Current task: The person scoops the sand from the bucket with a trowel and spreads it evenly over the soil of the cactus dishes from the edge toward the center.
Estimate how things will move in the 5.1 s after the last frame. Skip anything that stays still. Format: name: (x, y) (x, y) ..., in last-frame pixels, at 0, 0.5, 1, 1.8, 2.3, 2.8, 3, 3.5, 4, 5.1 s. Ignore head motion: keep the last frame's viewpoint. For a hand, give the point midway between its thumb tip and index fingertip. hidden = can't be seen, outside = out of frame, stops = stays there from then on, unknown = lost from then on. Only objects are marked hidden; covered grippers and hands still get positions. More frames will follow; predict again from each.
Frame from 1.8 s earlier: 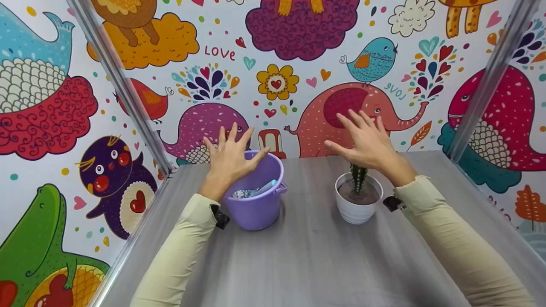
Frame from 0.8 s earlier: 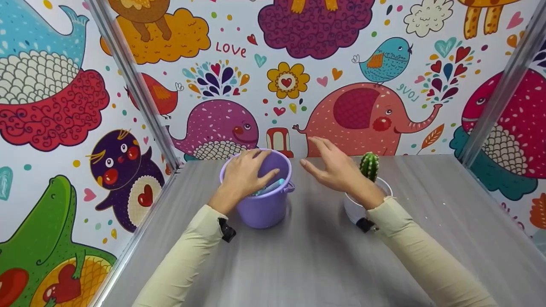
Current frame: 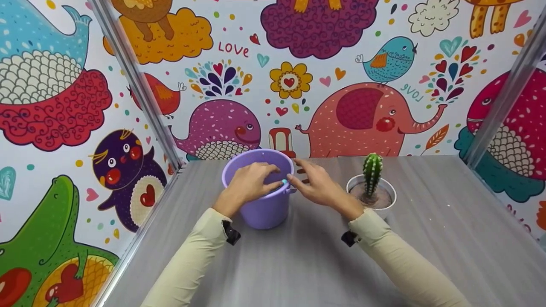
light blue plastic trowel: (282, 182) (282, 182) (282, 179) (255, 171) (260, 174) (259, 179) (260, 183) (257, 185) (252, 182) (259, 186)
left hand: (281, 183) (285, 187) (285, 184) (257, 160) (254, 167) (245, 181) (243, 184) (244, 188) (240, 184) (251, 197)

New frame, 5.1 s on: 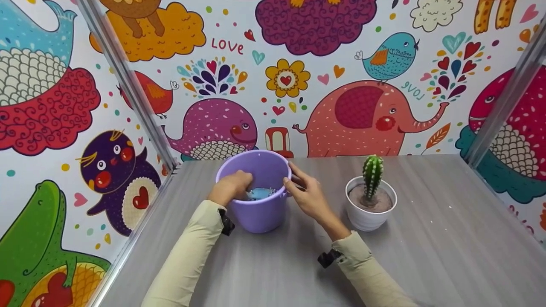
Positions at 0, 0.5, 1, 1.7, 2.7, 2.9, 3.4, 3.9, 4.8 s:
light blue plastic trowel: (254, 193) (255, 193) (257, 190) (258, 186) (255, 181) (254, 181) (256, 176) (257, 176) (285, 180)
left hand: (247, 200) (245, 196) (246, 192) (248, 191) (243, 187) (242, 187) (244, 184) (245, 184) (271, 186)
right hand: (286, 175) (286, 175) (285, 175) (285, 175) (285, 175) (285, 176) (289, 184) (315, 199) (378, 202)

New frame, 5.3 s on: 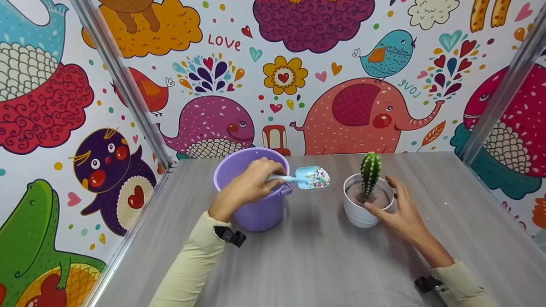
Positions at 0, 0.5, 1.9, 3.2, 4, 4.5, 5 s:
light blue plastic trowel: (299, 178) (313, 179) (326, 181) stops
left hand: (286, 185) (301, 184) (317, 184) stops

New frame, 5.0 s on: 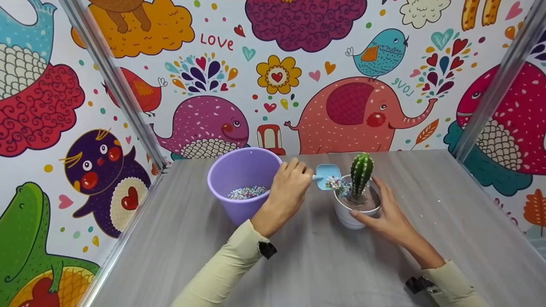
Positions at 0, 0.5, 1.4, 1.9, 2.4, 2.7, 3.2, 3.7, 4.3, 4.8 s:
light blue plastic trowel: (321, 177) (322, 177) (328, 177) (325, 176) (311, 172) (297, 170) (281, 167) (261, 170) (242, 169) (245, 174)
left hand: (308, 181) (309, 180) (314, 180) (310, 180) (300, 179) (286, 176) (270, 175) (250, 178) (231, 177) (235, 180)

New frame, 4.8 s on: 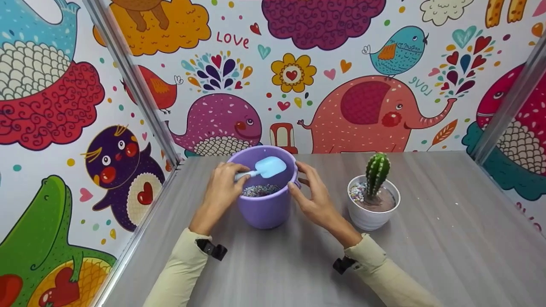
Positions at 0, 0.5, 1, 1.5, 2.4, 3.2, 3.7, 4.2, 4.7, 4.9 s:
light blue plastic trowel: (258, 171) (260, 178) (253, 188) (259, 189) (259, 184) (263, 191) stops
left hand: (249, 177) (250, 182) (243, 180) (252, 181) (249, 173) (253, 194) (255, 196) (254, 193) stops

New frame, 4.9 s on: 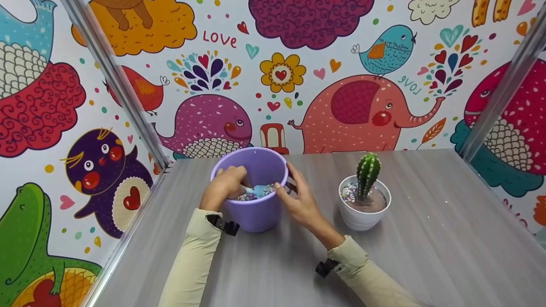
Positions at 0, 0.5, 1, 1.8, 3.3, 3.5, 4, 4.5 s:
light blue plastic trowel: (254, 191) (254, 186) (253, 185) (249, 178) (253, 174) (254, 173) (255, 172) (268, 170)
left hand: (244, 192) (241, 189) (240, 189) (238, 186) (241, 182) (243, 181) (242, 179) (255, 178)
right hand: (280, 177) (280, 177) (280, 177) (280, 178) (303, 195) (318, 198) (347, 204) (372, 201)

